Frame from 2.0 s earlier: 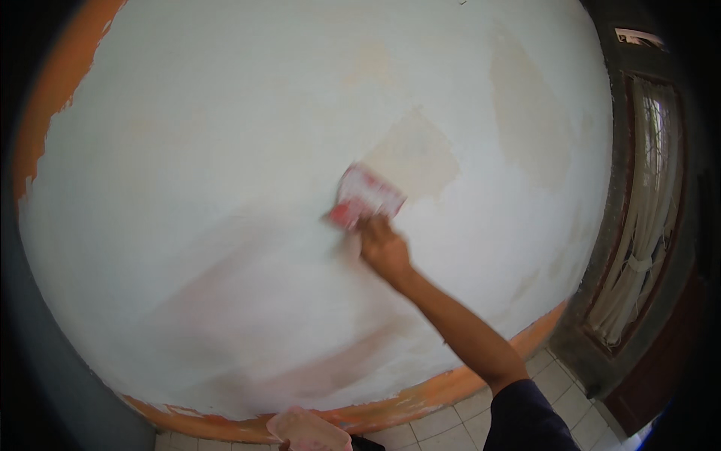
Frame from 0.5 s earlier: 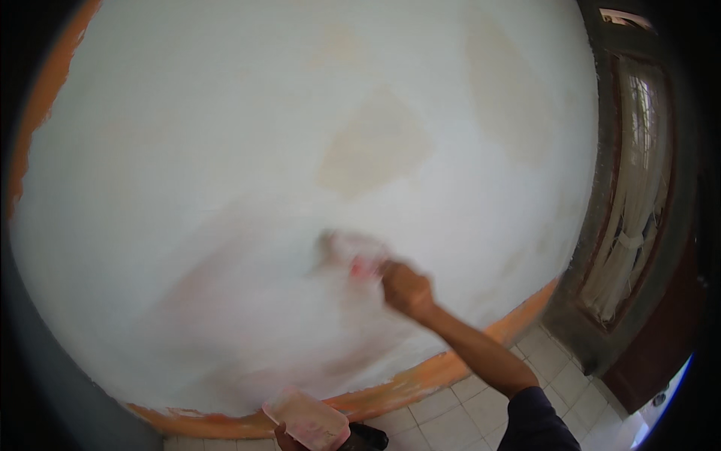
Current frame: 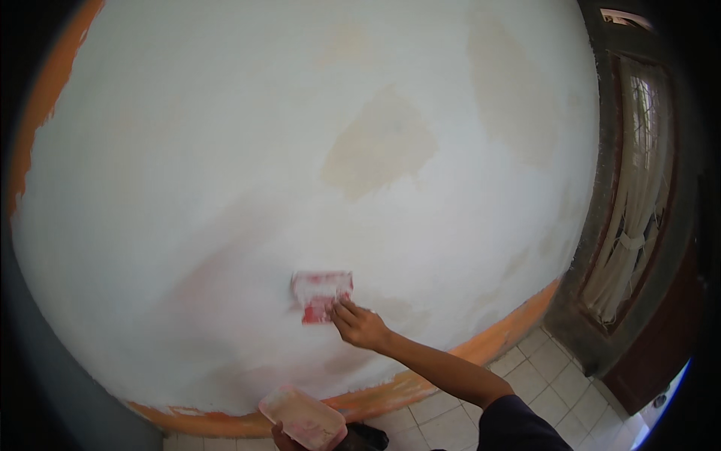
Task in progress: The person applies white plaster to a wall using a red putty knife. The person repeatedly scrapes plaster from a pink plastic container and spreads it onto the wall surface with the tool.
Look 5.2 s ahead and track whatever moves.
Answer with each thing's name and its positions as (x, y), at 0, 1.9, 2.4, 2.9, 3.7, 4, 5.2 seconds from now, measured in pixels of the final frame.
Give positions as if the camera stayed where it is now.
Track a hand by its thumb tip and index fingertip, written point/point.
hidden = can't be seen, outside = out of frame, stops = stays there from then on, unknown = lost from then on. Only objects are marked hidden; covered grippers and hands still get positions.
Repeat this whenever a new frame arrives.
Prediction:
red putty knife: (321, 295) (451, 314) (450, 307) (444, 304) (442, 307) (445, 307) (459, 298)
right hand: (342, 317)/(332, 309) (455, 316)/(454, 312) (455, 309)/(454, 305) (449, 305)/(448, 301) (446, 307)/(446, 307) (449, 306)/(447, 307) (465, 296)/(464, 298)

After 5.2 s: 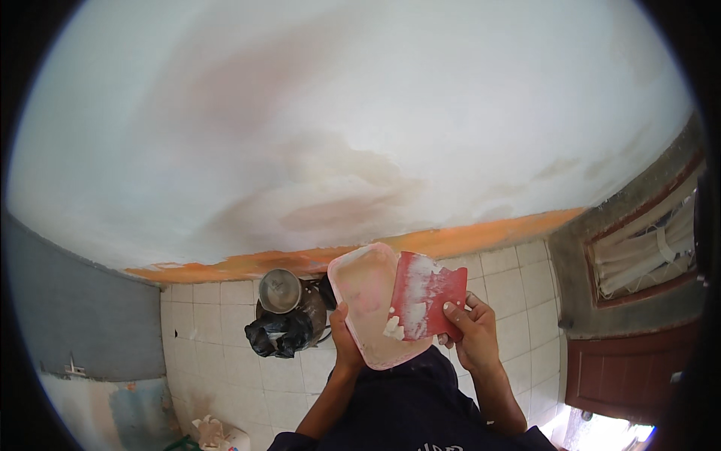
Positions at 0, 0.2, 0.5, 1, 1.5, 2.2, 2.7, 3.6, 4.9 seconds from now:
red putty knife: (428, 298) (389, 313) (212, 349) (105, 354) hidden (40, 317) (35, 276) (34, 240) (34, 246)
pink plastic container: (380, 306) (345, 319) (204, 350) (123, 354) (73, 392) (50, 327) (43, 282) (40, 256) (42, 252)
left hand: (340, 304)/(367, 291) (302, 316)/(335, 306) (179, 343)/(205, 338) (111, 352)/(125, 344) (66, 388)/(73, 383) (48, 327)/(52, 325) (41, 282)/(45, 281) (39, 256)/(41, 254) (41, 253)/(43, 252)
right hand: (448, 305)/(445, 299) (403, 324)/(405, 314) (217, 363)/(227, 354) (103, 365)/(109, 358) unknown

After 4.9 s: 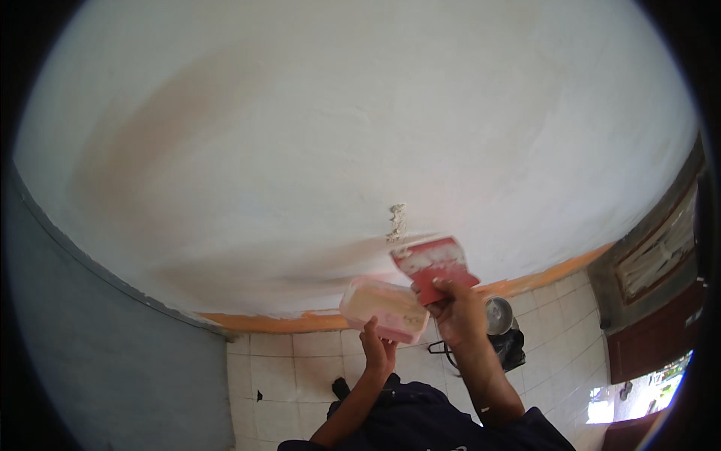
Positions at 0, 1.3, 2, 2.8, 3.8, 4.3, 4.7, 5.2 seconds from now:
red putty knife: (435, 267) (403, 296) (432, 312) (312, 303) (358, 345) (388, 382) (339, 350) (297, 342)
pink plastic container: (385, 310) (349, 338) (364, 340) (294, 367) (310, 391) (320, 403) (282, 380) (281, 380)
left hand: (373, 319)/(378, 312) (334, 349)/(341, 339) (354, 353)/(364, 339) (294, 382)/(300, 371) (303, 405)/(310, 394) (308, 417)/(314, 403) (273, 396)/(279, 379) (270, 395)/(280, 380)
right hand: (439, 282)/(433, 274) (404, 318)/(403, 307) (424, 333)/(421, 330) (287, 328)/(301, 315) (343, 371)/(347, 365) (379, 401)/(379, 397) (341, 354)/(332, 350) (320, 345)/(307, 337)

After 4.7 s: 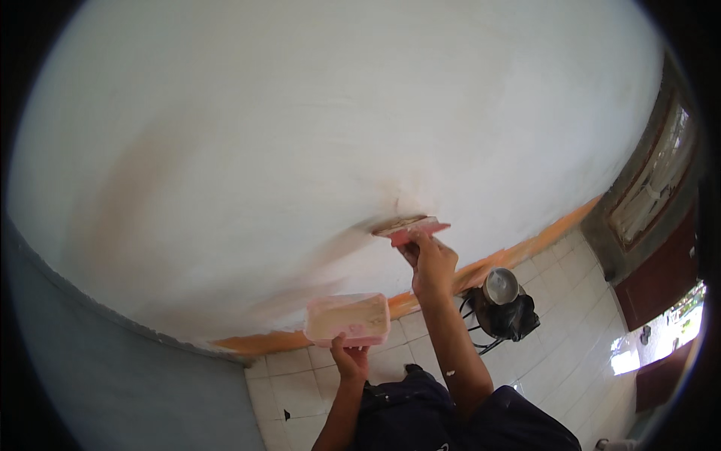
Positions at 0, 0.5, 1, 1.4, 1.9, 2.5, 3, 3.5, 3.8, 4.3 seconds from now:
red putty knife: (412, 230) (407, 173) (455, 239) (454, 220) (459, 201) (415, 207) (425, 162) (436, 220) (429, 228) (465, 213)
pink plastic container: (347, 319) (347, 317) (378, 309) (384, 316) (378, 315) (354, 302) (350, 302) (360, 296) (351, 301) (359, 289)
left hand: (342, 335)/(341, 323) (340, 333)/(344, 321) (375, 324)/(373, 314) (381, 332)/(377, 321) (375, 330)/(372, 319) (351, 316)/(350, 307) (346, 316)/(346, 307) (357, 309)/(356, 301) (347, 315)/(346, 306) (355, 302)/(354, 295)
right hand: (416, 231)/(406, 234) (427, 161)/(413, 169) (461, 252)/(459, 249) (454, 223)/(446, 223) (465, 223)/(459, 222) (417, 208)/(411, 211) (445, 162)/(431, 164) (438, 232)/(435, 232) (430, 242)/(427, 243) (471, 230)/(471, 228)

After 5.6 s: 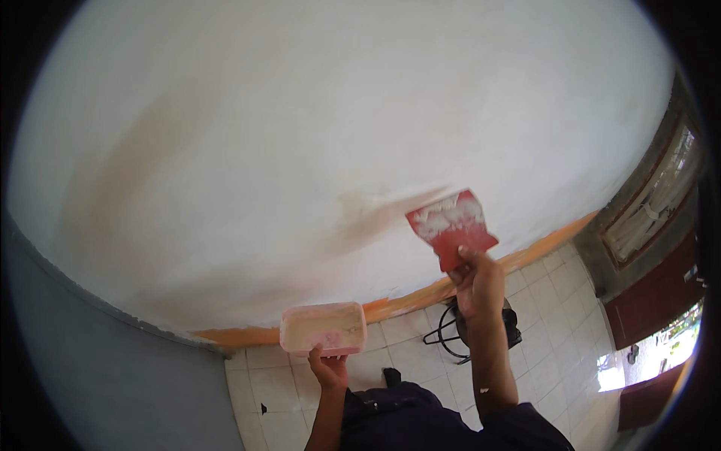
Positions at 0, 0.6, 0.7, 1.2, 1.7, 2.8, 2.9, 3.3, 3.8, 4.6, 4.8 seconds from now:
red putty knife: (452, 227) (362, 312) (360, 316) (381, 322) (405, 312) (385, 357) (386, 357) (389, 354) (427, 289) (416, 220) (412, 207)
pink plastic container: (323, 329) (331, 333) (338, 336) (360, 343) (353, 343) (361, 345) (362, 346) (367, 344) (372, 326) (359, 328) (354, 334)
left hand: (318, 346)/(317, 333) (310, 342)/(323, 327) (312, 341)/(329, 326) (333, 344)/(348, 333) (330, 343)/(341, 332) (348, 344)/(349, 337) (349, 344)/(350, 337) (356, 342)/(356, 335) (352, 326)/(356, 322) (336, 332)/(344, 329) (330, 336)/(340, 334)
right hand: (464, 249)/(459, 240) (378, 303)/(374, 304) (373, 303)/(370, 306) (389, 312)/(393, 311) (412, 301)/(414, 301) (378, 343)/(379, 342) (378, 343)/(379, 342) (383, 339)/(383, 338) (440, 282)/(435, 279) (416, 221)/(412, 219) (420, 204)/(414, 204)

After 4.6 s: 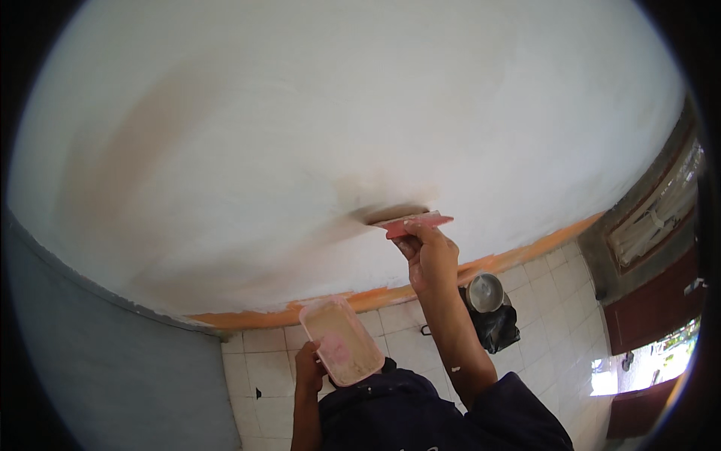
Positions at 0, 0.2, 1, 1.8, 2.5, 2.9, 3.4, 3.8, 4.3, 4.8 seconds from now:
red putty knife: (412, 223) (407, 208) (421, 245) (474, 245) (465, 207) (404, 230) (409, 126) (396, 247) (402, 193) (366, 274)
pink plastic container: (341, 341) (335, 347) (337, 348) (340, 338) (339, 343) (313, 342) (306, 338) (304, 346) (305, 355) (288, 351)
left hand: (314, 344)/(325, 339) (307, 348)/(320, 344) (310, 351)/(322, 347) (315, 341)/(326, 335) (314, 345)/(327, 338) (288, 344)/(302, 338) (281, 341)/(296, 334) (277, 349)/(292, 343) (279, 357)/(293, 349) (261, 353)/(276, 345)
right hand: (412, 225)/(407, 221) (418, 204)/(411, 203) (423, 254)/(420, 251) (475, 258)/(471, 253) (473, 230)/(467, 226) (409, 234)/(404, 233) (437, 135)/(421, 134) (398, 266)/(398, 263) (421, 191)/(410, 188) (374, 283)/(371, 278)

